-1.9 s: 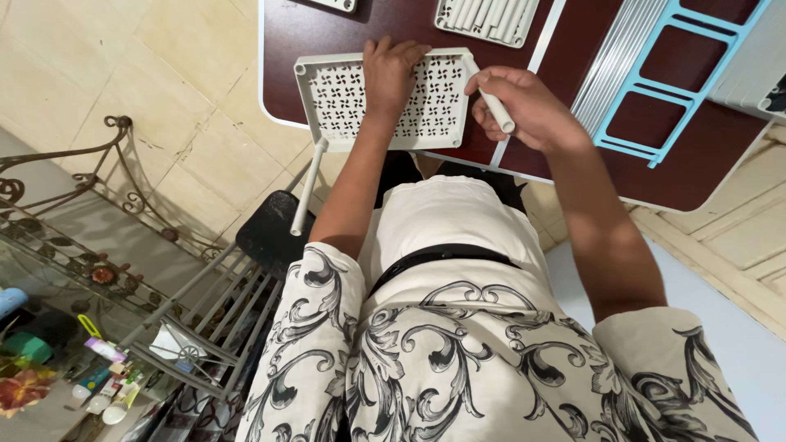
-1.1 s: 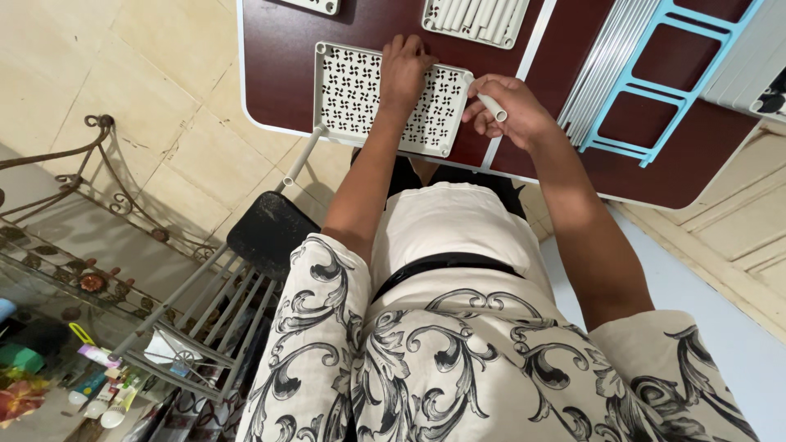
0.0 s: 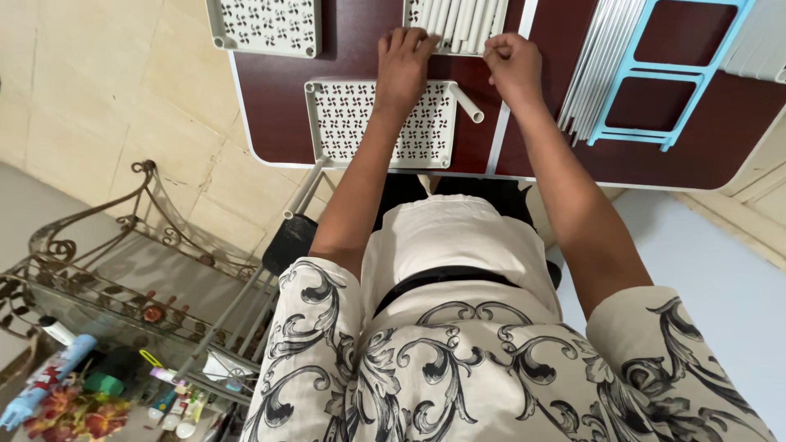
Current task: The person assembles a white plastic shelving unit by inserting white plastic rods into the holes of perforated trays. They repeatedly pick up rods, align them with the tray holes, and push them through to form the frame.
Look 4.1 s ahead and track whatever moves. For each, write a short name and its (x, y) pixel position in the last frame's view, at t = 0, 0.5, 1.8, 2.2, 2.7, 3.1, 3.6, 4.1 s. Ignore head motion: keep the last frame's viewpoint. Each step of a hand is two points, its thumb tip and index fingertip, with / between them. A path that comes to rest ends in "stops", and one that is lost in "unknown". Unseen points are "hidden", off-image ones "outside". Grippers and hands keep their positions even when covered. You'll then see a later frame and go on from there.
white perforated tray: (381, 124) (381, 124) (381, 124) (381, 124) (381, 124) (368, 109) (366, 106) (356, 120)
white plastic rod: (305, 188) (305, 188) (305, 188) (305, 188) (305, 188) (305, 188) (305, 188) (338, 136)
white plastic rod: hidden hidden (517, 55) (490, 163) (475, 185) (483, 172) (488, 161) (487, 169)
left hand: (422, 51)/(435, 35) (456, 19)/outside unknown
right hand: (488, 49)/(485, 43) (478, 37)/(493, 15) (578, 87)/(577, 67) (495, 182)/(504, 156) (439, 189)/(437, 171) (457, 168)/(458, 155) (464, 161)/(467, 156) (467, 168)/(468, 166)

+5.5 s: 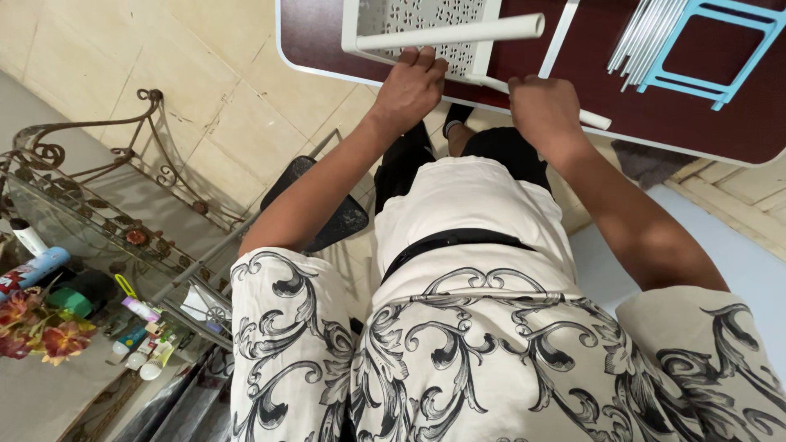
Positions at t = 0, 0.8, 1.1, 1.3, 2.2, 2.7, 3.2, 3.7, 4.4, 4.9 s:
white perforated tray: (424, 27) (424, 35) (421, 39) (421, 39) (419, 35) (423, 27) (417, 23) (480, 13) outside outside
white plastic rod: (448, 33) (393, 59) (388, 65) (391, 70) (393, 63) (406, 58) (438, 58) hidden hidden hidden
white plastic rod: hidden hidden hidden (629, 13) (596, 11) (604, 12) outside outside outside outside
white plastic rod: (540, 101) (533, 103) (529, 105) (527, 106) (525, 107) (527, 107) (541, 111) (603, 92) (592, 13) (531, 19)
left hand: (432, 86)/(434, 73) (430, 87)/(432, 78) (429, 89)/(430, 81) (429, 87)/(430, 81) (433, 96)/(440, 80) (425, 93)/(402, 66) (421, 66)/(407, 44) (472, 42)/outside outside outside
right hand: (521, 101)/(519, 96) (523, 111)/(517, 102) (518, 112)/(515, 104) (516, 111)/(515, 105) (503, 103)/(501, 102) (499, 99)/(499, 98) (501, 106)/(502, 97) (525, 96)/(526, 67) (500, 14)/outside outside

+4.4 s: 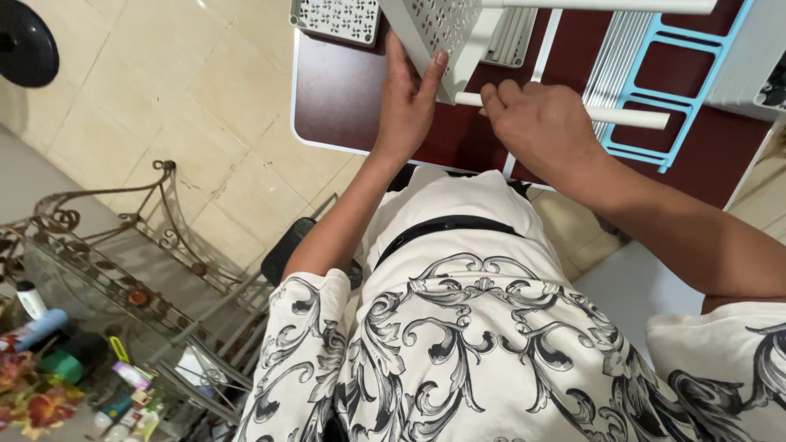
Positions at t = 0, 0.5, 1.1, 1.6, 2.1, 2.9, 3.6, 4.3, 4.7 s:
white perforated tray: (442, 25) (435, 3) outside outside outside outside outside outside (462, 28)
white plastic rod: hidden hidden outside (678, 4) (644, 20) outside (604, 22) (577, 51) (563, 105)
white plastic rod: (602, 2) (552, 13) outside (616, 21) (588, 12) outside (520, 24) outside outside
white plastic rod: (561, 109) (520, 115) (518, 125) (521, 142) (526, 136) (489, 102) (497, 127) (495, 129) (558, 79)
left hand: (442, 55)/(411, 12) (437, 40)/outside (439, 38)/outside (439, 29)/outside (456, 59)/outside (438, 47)/outside (475, 1)/outside (469, 43)/outside (435, 15)/outside
right hand: (495, 111)/(500, 96) (454, 88)/(461, 95) (546, 49)/(565, 10) (597, 29)/(612, 6) (587, 32)/(583, 28) (722, 15)/outside (550, 30)/outside (533, 50)/(537, 31) (517, 115)/(512, 91)

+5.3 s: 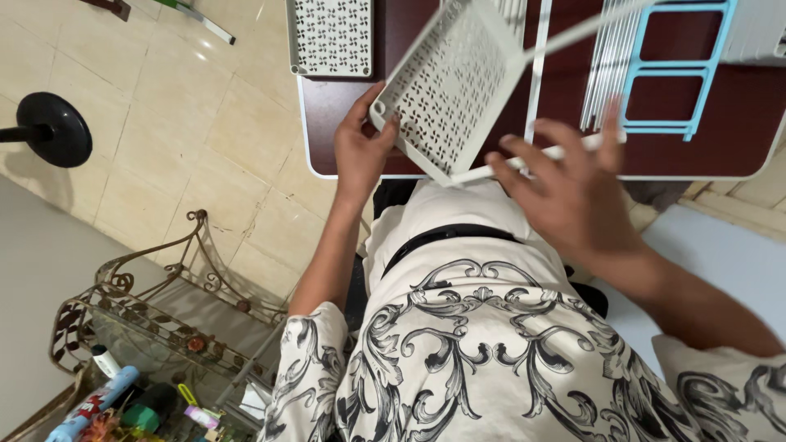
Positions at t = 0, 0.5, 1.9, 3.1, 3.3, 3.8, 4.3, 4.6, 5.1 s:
white perforated tray: (450, 88) (420, 46) (445, 113) (434, 101) (438, 108) stops
white plastic rod: (536, 158) (587, 95) (534, 53) (512, 53) stops
white plastic rod: hidden hidden (360, 171) (363, 130) (374, 116) stops
white plastic rod: (587, 27) hidden (358, 81) (361, 50) (370, 33) stops
left hand: (396, 119)/(382, 86) (403, 116)/(356, 87) (379, 166)/(375, 159) (386, 153)/(375, 149) (412, 160)/(406, 159) (457, 68)/(451, 66) (498, 51)/(486, 45) (501, 56)/(488, 48) (474, 48)/(471, 40)
right hand: (514, 176)/(503, 166) (528, 96)/(535, 82) (536, 58)/(526, 54) (536, 70)/(529, 66) (538, 61)/(534, 56) unknown

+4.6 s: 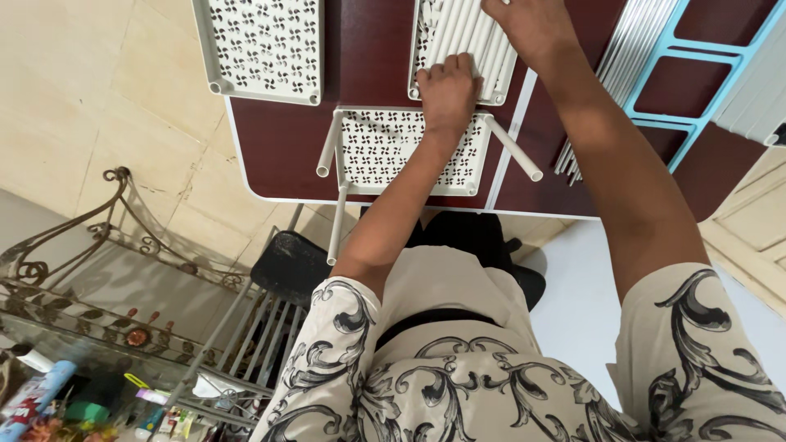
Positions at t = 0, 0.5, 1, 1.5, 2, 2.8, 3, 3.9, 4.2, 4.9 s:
white perforated tray: (413, 152) (413, 152) (413, 152) (413, 152) (413, 152) (420, 153) (409, 157) (409, 177) (411, 171) (416, 174)
white plastic rod: (338, 225) (338, 225) (338, 225) (338, 225) (338, 225) (345, 223) (333, 215) (355, 226) (345, 215) (335, 224)
white plastic rod: hidden (474, 50) (470, 130) (491, 251) (498, 265) (517, 248) (520, 245) (516, 211) (527, 202) (524, 186)
left hand: (476, 78)/(462, 68) (446, 78)/(443, 67) (421, 124)/(421, 108) (425, 213)/(427, 201) (405, 225)/(402, 206) (354, 200)/(339, 185) (340, 194)/(336, 183) stops
right hand: (507, 15)/(495, 8) (517, 30)/(511, 24) (527, 116)/(520, 110) (485, 230)/(487, 218) (475, 243)/(477, 227) (497, 228)/(501, 214) (499, 226)/(504, 214) (498, 199)/(497, 193) (516, 191)/(513, 190) (513, 184)/(512, 185)

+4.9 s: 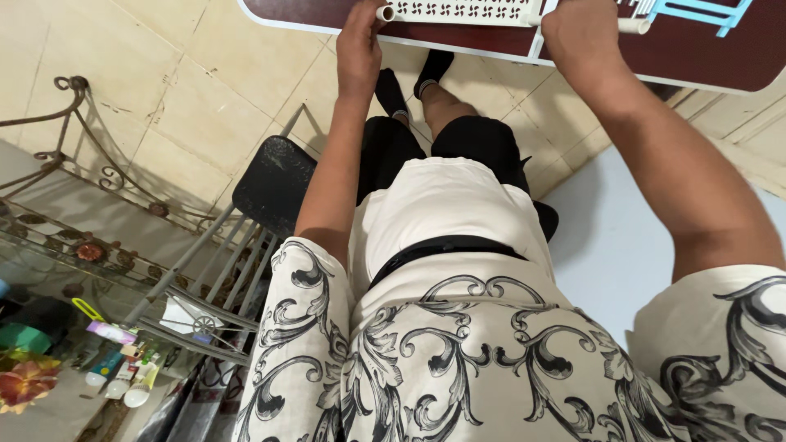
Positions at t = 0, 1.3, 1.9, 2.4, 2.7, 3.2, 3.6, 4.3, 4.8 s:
white perforated tray: (464, 9) (447, 4) (443, 3) outside outside outside outside outside outside
white plastic rod: (387, 14) (373, 17) (370, 18) (369, 6) (374, 8) (383, 8) (398, 16) (620, 67) (709, 111)
white plastic rod: (589, 23) (576, 26) (574, 32) (566, 28) (568, 30) (571, 21) (579, 28) (544, 40) (554, 61)
left hand: (372, 29)/outside (371, 28)/(380, 1) (369, 27)/(377, 2) (369, 25)/outside (367, 24)/outside (380, 18)/outside (386, 24)/(386, 6) (453, 44)/(505, 20) (544, 69)/(567, 49)
right hand: (570, 32)/(569, 34) (553, 35)/(550, 39) (551, 34)/(550, 27) (550, 42)/(547, 42) (549, 41)/(544, 45) (506, 57)/(507, 51) (585, 41)/(622, 13) (584, 47)/(575, 44) (592, 55)/(582, 51)

